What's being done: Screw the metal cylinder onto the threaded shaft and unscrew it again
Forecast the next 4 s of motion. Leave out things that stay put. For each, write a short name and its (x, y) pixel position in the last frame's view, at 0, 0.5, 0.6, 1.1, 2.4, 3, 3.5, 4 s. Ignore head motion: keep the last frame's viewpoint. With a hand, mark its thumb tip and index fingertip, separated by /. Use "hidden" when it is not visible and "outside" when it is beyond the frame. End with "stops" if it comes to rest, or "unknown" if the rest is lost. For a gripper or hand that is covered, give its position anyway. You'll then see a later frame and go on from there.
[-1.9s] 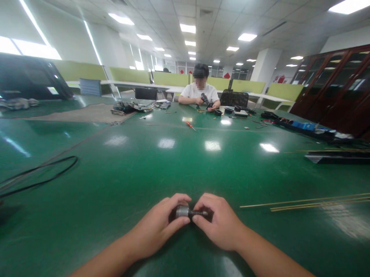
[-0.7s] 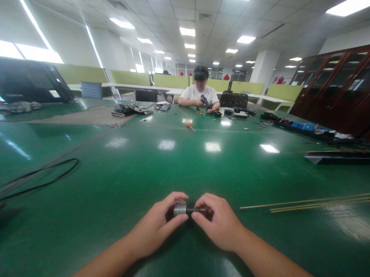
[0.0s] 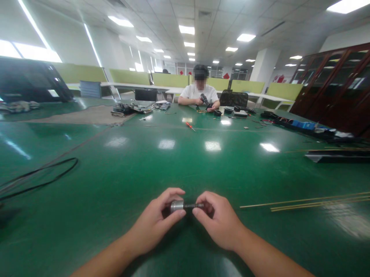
metal cylinder with dark threaded shaft: (184, 205) (184, 206) (184, 205) (183, 205) (183, 205) (182, 204) (181, 202) (178, 196)
left hand: (183, 210)/(184, 196) (183, 209)/(183, 195) (182, 209)/(183, 194) (182, 209)/(183, 194) (182, 208)/(182, 192) (182, 208)/(181, 192) (181, 204)/(181, 191) (180, 200)/(182, 194)
right hand: (196, 212)/(198, 212) (197, 211)/(199, 212) (197, 211)/(199, 211) (198, 211)/(199, 212) (199, 209)/(202, 211) (200, 207)/(203, 210) (202, 201)/(204, 205) (200, 204)/(203, 206)

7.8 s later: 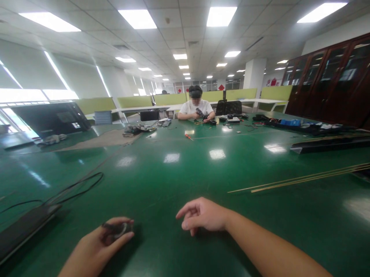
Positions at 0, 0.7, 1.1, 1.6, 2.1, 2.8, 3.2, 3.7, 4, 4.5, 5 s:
right hand: (181, 232)/(177, 221) (198, 202)/(194, 192) (196, 202)/(193, 197) (196, 201)/(195, 199) (195, 200)/(196, 200) (196, 199)/(198, 200) stops

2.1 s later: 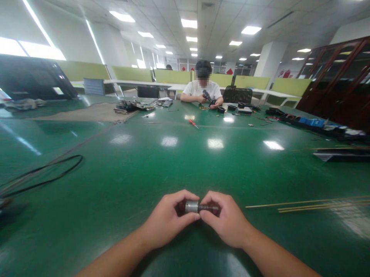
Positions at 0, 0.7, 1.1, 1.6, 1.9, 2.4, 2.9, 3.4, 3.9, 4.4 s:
left hand: (201, 215)/(200, 206) (199, 214)/(199, 205) (199, 213)/(199, 204) (199, 212)/(199, 203) (199, 211)/(198, 202) (198, 210)/(197, 201) (198, 210)/(197, 201) (197, 209)/(196, 202) (196, 208)/(195, 200) (195, 207)/(194, 199)

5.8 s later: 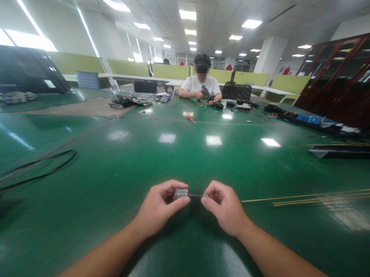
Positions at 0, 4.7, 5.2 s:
metal cylinder with dark threaded shaft: (189, 195) (131, 224) (189, 203)
left hand: (190, 200)/(188, 192) (154, 228)/(153, 211) (190, 211)/(193, 199)
right hand: (203, 200)/(207, 203) (195, 217)/(188, 192) (207, 209)/(199, 190)

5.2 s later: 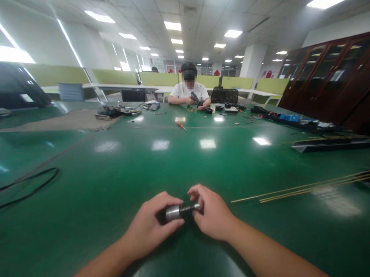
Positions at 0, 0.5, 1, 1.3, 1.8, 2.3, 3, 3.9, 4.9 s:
right hand: (199, 215)/(189, 197) (197, 215)/(191, 208) (192, 215)/(187, 212) (191, 216)/(187, 212) (191, 216)/(189, 213) (192, 215)/(190, 214) (192, 214)/(191, 214) (191, 214)/(193, 213) (189, 212)/(194, 211)

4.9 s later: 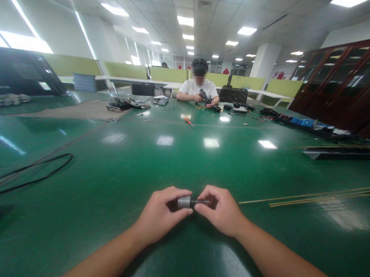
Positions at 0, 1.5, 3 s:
metal cylinder with dark threaded shaft: (191, 202) (189, 200) (183, 190)
left hand: (191, 211)/(193, 198) (190, 208)/(191, 196) (186, 196)/(184, 187)
right hand: (197, 208)/(202, 207) (200, 206)/(204, 206) (206, 195)/(210, 196)

